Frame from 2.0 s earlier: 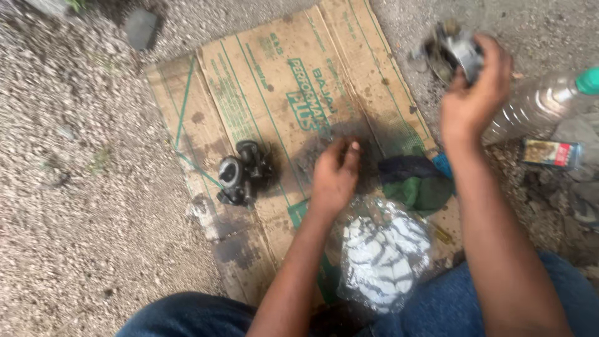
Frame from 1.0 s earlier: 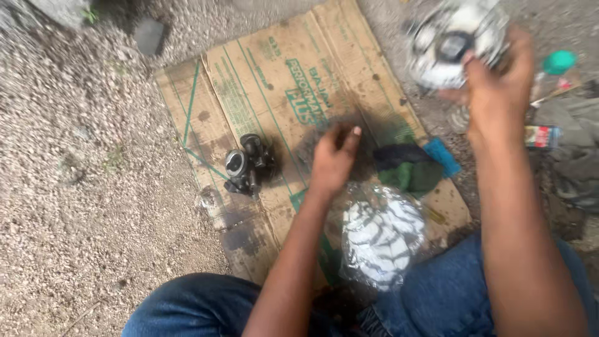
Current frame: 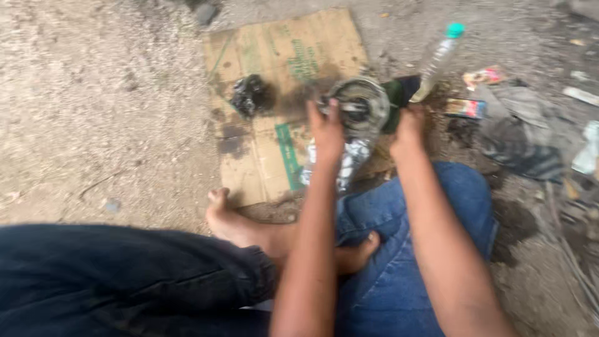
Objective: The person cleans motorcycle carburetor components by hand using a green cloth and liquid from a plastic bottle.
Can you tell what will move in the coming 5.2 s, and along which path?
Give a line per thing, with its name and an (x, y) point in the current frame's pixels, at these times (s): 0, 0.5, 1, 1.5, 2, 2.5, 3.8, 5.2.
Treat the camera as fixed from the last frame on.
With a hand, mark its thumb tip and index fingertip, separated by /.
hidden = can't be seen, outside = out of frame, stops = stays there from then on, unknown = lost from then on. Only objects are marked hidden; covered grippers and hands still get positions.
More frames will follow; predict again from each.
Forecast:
round silver metal carburetor housing: (358, 106) (380, 158) (379, 165) (366, 187) (339, 179) (353, 178) (329, 170) (334, 162)
green and navy cloth: (400, 97) (418, 140) (423, 130) (404, 145) (351, 177) (396, 170) (344, 156) (352, 179)
left hand: (333, 95)/(310, 92) (353, 149)/(347, 137) (351, 155)/(343, 139) (353, 166)/(334, 145) (331, 162)/(315, 150) (343, 167)/(329, 164) (323, 154)/(310, 146) (318, 153)/(302, 148)
right hand: (399, 105)/(394, 98) (440, 135)/(413, 127) (423, 148)/(422, 139) (421, 156)/(419, 135) (366, 198)/(358, 174) (434, 167)/(431, 152) (346, 179)/(333, 156) (360, 185)/(355, 169)

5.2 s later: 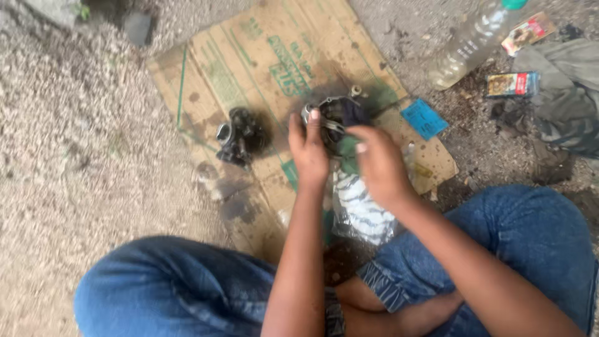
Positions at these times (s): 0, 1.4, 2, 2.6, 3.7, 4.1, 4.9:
round silver metal carburetor housing: (333, 122) (326, 125) (327, 111) (345, 122) (329, 127) (353, 136) (353, 136)
green and navy cloth: (351, 136) (350, 97) (356, 105) (405, 98) (409, 120) (373, 96) (344, 132)
left hand: (313, 112)/(298, 110) (321, 107)/(315, 109) (329, 106)/(314, 97) (318, 104)/(322, 106) (301, 116)/(292, 105) (260, 99)/(321, 64) (294, 92)/(345, 86)
right hand: (360, 143)/(353, 125) (355, 138)/(346, 121) (345, 155)/(334, 142) (431, 86)/(433, 66) (435, 87)/(424, 74) (415, 97)/(395, 65) (384, 101)/(352, 100)

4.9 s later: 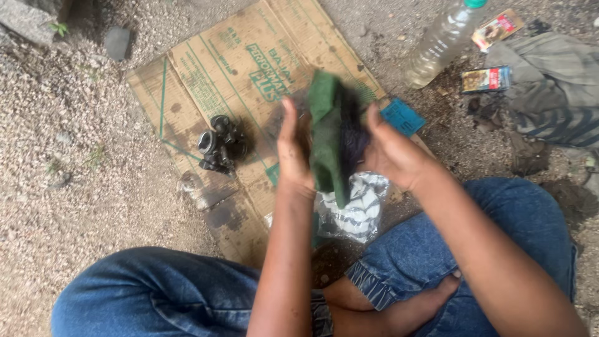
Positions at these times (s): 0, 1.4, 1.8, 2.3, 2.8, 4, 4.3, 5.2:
green and navy cloth: (335, 136) (470, 71) (336, 136) (376, 136) (382, 127) (369, 128) (336, 113) (405, 95)
left hand: (284, 99)/(334, 91) (242, 123)/(307, 69) (296, 111)/(329, 105) (308, 199)/(307, 140) (156, 244)/(250, 154) (352, 119)/(370, 101) (323, 115)/(339, 94) (263, 116)/(256, 104)
right hand: (373, 105)/(343, 105) (450, 107)/(437, 118) (319, 167)/(311, 153) (400, 112)/(395, 111) (410, 104)/(403, 101) (496, 65)/(432, 43) (444, 81)/(378, 71) (396, 94)/(394, 100)

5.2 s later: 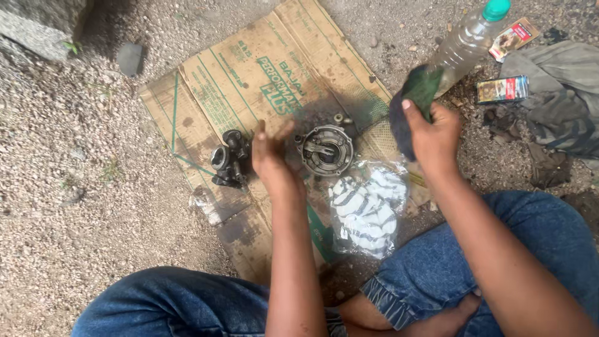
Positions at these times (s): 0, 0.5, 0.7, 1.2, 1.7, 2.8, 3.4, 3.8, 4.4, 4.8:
round silver metal carburetor housing: (327, 150) (327, 150) (327, 150) (327, 150) (327, 150) (340, 162) (374, 153) (351, 143) (336, 138) (321, 134)
green and navy cloth: (413, 105) (328, 124) (334, 150) (373, 139) (390, 97) (366, 134) (354, 102) (345, 110) (397, 89) (330, 124)
left hand: (270, 129)/(262, 116) (317, 123)/(333, 123) (294, 125)/(325, 118) (374, 132)/(366, 93) (305, 137)/(291, 145) (333, 136)/(327, 129) (338, 138)/(342, 134) (317, 145)/(320, 129) (316, 142)/(340, 128) (319, 146)/(325, 135)
right hand: (404, 104)/(402, 109) (343, 163)/(336, 146) (350, 173)/(331, 151) (358, 139)/(351, 134) (401, 98)/(396, 98) (377, 145)/(374, 141) (387, 108)/(364, 108) (357, 138)/(354, 136) (405, 103)/(394, 100) (338, 155)/(333, 150)

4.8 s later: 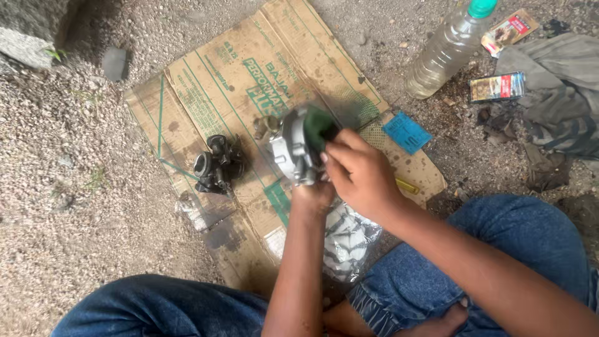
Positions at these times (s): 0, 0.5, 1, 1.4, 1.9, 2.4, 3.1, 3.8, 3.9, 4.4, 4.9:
round silver metal carburetor housing: (298, 145) (327, 156) (311, 139) (301, 136) (343, 123) (328, 130) (312, 141) (318, 160) (314, 160) (308, 173) (298, 161)
green and navy cloth: (320, 128) (380, 101) (359, 131) (376, 162) (380, 114) (358, 101) (352, 103) (362, 124) (368, 84) (331, 117) (323, 111)
left hand: (312, 148)/(318, 138) (320, 136)/(331, 126) (286, 125)/(298, 115) (280, 136)/(276, 130) (340, 148)/(336, 127) (353, 145)/(303, 111) (348, 159)/(307, 111) (348, 157)/(295, 115) (348, 156)/(295, 115) (350, 151)/(302, 108) (348, 152)/(309, 114)
right hand: (329, 160)/(324, 154) (385, 113)/(378, 123) (353, 147)/(344, 137) (383, 131)/(375, 137) (396, 103)/(382, 101) (355, 115)/(353, 103) (374, 122)/(365, 109) (369, 110)/(370, 100) (358, 86)/(370, 75) (352, 139)/(341, 135) (344, 130)/(335, 123)

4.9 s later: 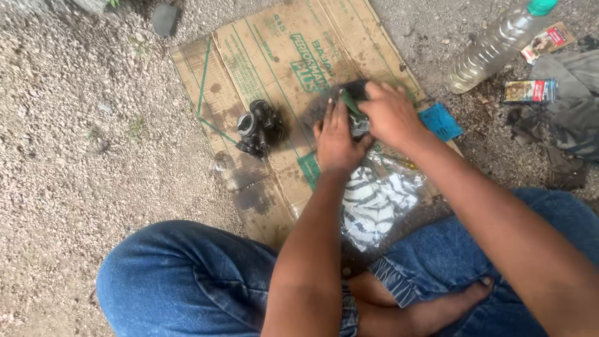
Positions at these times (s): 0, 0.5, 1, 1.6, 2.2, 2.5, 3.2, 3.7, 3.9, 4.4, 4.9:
green and navy cloth: (353, 98) (402, 116) (357, 106) (363, 103) (384, 186) (388, 189) (392, 196) stops
small yellow screwdriver: (406, 164) (406, 164) hidden hidden hidden hidden (451, 123) (381, 104) (374, 99) (398, 118) (368, 123)
left hand: (373, 139)/(342, 98) (376, 142)/(337, 98) (373, 144)/(339, 100) (376, 144)/(340, 101) (374, 141)/(337, 104) (376, 141)/(339, 106) (362, 147)/(338, 98) (362, 144)/(335, 102) (361, 144)/(336, 100) (358, 157)/(342, 110) (357, 158)/(341, 111)
right hand: (371, 118)/(364, 110) (408, 108)/(403, 99) (375, 126)/(367, 112) (377, 134)/(370, 104) (408, 180)/(403, 177) (420, 188)/(415, 178) (444, 128)/(448, 110) (390, 115)/(380, 100) (389, 114)/(377, 99) (402, 124)/(392, 115) (384, 137)/(376, 125)

